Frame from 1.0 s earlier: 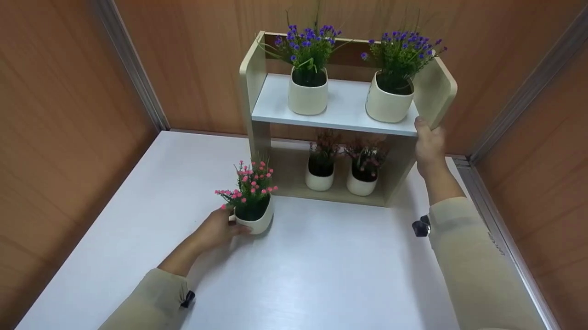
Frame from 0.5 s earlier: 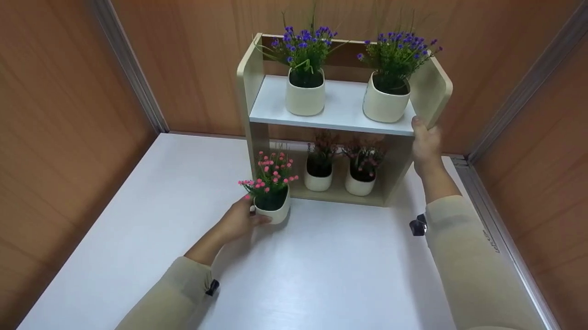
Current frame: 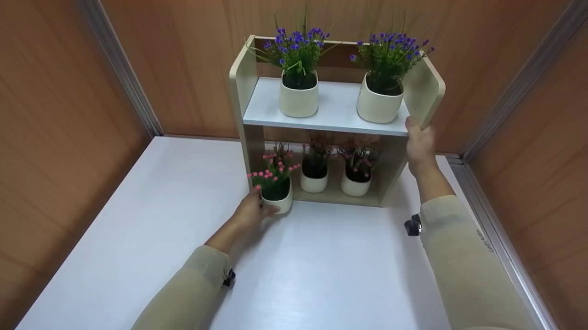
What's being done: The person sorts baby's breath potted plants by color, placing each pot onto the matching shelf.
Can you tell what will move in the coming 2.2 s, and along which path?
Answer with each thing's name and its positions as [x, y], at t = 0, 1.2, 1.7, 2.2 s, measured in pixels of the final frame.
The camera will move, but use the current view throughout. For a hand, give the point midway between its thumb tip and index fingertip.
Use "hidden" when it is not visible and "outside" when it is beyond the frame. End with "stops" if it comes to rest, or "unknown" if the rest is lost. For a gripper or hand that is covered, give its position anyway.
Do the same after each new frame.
white pot with pink flowers: [276, 188] [277, 172] stops
left hand: [269, 196] [267, 179] [267, 175] [267, 180]

